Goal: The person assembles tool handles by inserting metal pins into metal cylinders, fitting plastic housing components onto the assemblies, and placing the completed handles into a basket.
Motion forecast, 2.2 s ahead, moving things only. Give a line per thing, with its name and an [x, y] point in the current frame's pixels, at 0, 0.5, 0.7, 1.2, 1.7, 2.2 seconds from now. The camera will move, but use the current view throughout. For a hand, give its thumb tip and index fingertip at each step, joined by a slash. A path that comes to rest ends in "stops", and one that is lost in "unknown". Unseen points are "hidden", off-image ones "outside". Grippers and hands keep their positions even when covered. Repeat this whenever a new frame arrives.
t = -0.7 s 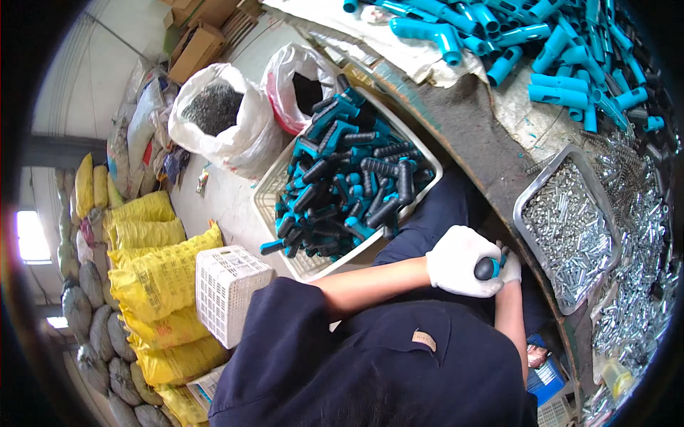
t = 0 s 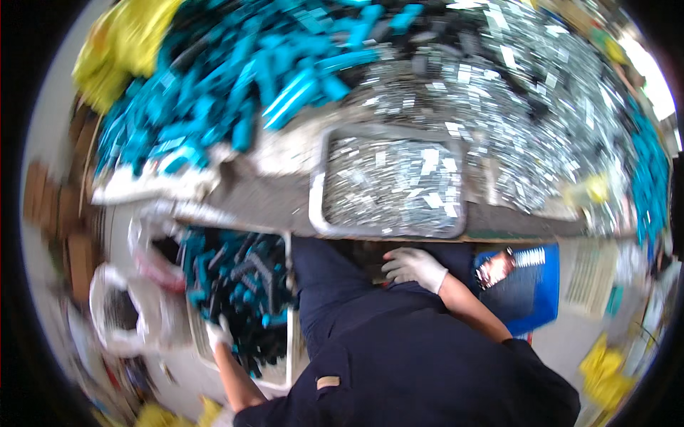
left hand: [223, 306]/[205, 307] [259, 213]/[215, 187] [248, 196]/[200, 172] [290, 179]/[292, 151] [198, 259]/[238, 245] [381, 157]/[369, 142]
right hand: [405, 253]/[393, 257] [505, 159]/[504, 147] [517, 148]/[517, 137] [544, 118]/[545, 112] [525, 75]/[518, 71] [458, 83]/[445, 66]

